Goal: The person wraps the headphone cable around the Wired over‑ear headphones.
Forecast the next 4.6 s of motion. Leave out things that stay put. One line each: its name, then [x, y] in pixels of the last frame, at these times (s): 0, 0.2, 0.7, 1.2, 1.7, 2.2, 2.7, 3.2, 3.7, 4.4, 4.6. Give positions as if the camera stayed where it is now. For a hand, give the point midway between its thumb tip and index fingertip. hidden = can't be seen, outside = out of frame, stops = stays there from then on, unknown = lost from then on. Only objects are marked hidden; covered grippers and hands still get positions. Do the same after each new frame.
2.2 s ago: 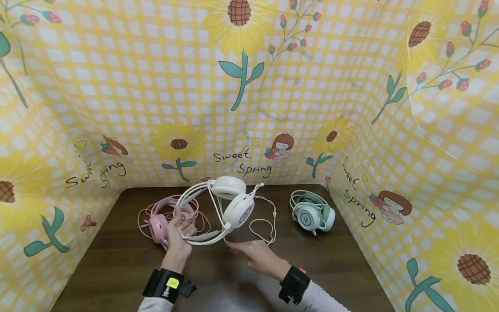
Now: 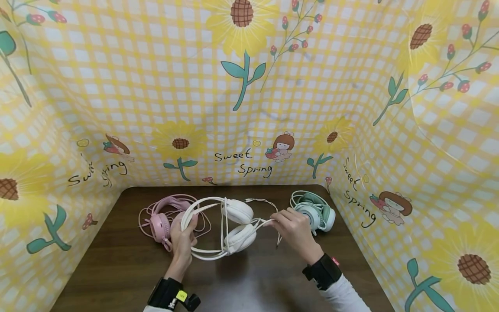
white wired headphones: [225, 227] [229, 231] [234, 232] [238, 238] [237, 244] [238, 245] [234, 244] [233, 237] [231, 228] [228, 208] [223, 204]
left hand: [188, 217] [191, 220] [196, 220] [205, 223] [206, 227] [199, 225] [191, 223] [187, 220] [184, 216] [181, 208] [179, 206]
right hand: [261, 220] [258, 220] [251, 222] [247, 221] [244, 216] [248, 208] [258, 204] [263, 202] [259, 204] [251, 216] [250, 218]

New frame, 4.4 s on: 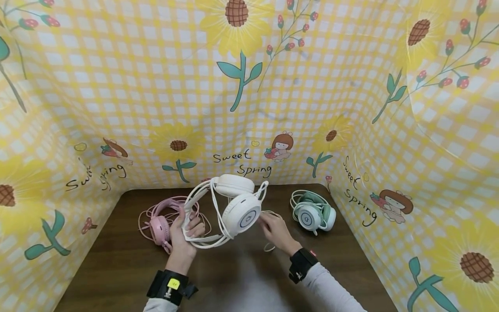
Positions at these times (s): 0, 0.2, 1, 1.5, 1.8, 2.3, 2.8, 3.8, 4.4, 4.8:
white wired headphones: [227, 210] [222, 206] [215, 204] [208, 217] [202, 223] [205, 226] [211, 228] [224, 243] [234, 253] [233, 254]
left hand: [179, 210] [177, 209] [169, 214] [164, 219] [161, 225] [164, 225] [171, 228] [191, 230] [201, 236] [197, 236]
right hand: [250, 217] [249, 219] [232, 240] [235, 240] [245, 239] [254, 227] [253, 214] [249, 213] [245, 218] [248, 218]

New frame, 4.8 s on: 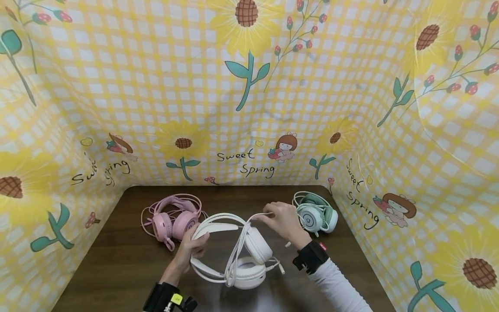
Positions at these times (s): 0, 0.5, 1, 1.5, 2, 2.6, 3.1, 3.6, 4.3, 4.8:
white wired headphones: [236, 252] [233, 255] [231, 257] [225, 254] [217, 244] [210, 240] [219, 239] [222, 222] [217, 211] [225, 222]
left hand: [200, 234] [192, 234] [190, 237] [183, 235] [172, 231] [166, 231] [175, 230] [178, 223] [178, 217] [184, 222]
right hand: [251, 217] [260, 214] [271, 211] [277, 209] [284, 210] [278, 216] [275, 210] [271, 221] [251, 248] [245, 243]

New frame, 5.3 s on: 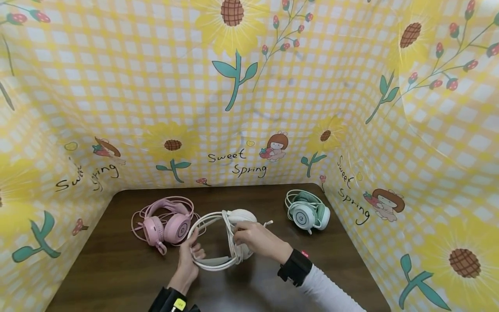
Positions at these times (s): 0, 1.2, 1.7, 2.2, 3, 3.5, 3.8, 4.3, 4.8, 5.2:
white wired headphones: [225, 239] [227, 261] [248, 215] stops
left hand: [190, 230] [196, 243] [189, 261] [189, 263] [158, 258] [138, 234] [137, 223] [141, 218] [149, 218] [149, 220]
right hand: [228, 241] [228, 276] [234, 220] [231, 211] [230, 209] [236, 245] [257, 259] [264, 258] unknown

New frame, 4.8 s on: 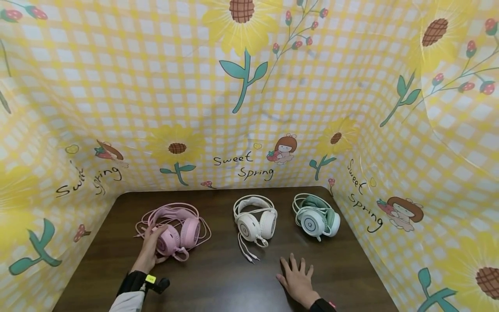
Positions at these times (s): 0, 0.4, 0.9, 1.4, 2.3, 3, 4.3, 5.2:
pink wired headphones: [175, 230] [172, 228] [178, 224] [193, 225] [219, 243] [228, 260] [228, 260] [223, 255]
left hand: [153, 223] [153, 226] [162, 226] [182, 230] [179, 232] [203, 245] [198, 245] [190, 241]

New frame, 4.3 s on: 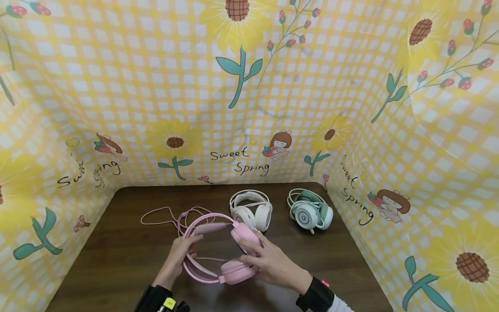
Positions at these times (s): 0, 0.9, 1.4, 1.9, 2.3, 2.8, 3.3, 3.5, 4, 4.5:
pink wired headphones: [223, 250] [219, 244] [211, 243] [208, 254] [207, 255] [211, 252] [217, 250] [221, 251] [228, 252] [230, 257]
left hand: [194, 236] [187, 231] [171, 231] [170, 233] [170, 231] [173, 232] [183, 229] [187, 230] [196, 229] [199, 231]
right hand: [239, 265] [241, 252] [236, 251] unknown

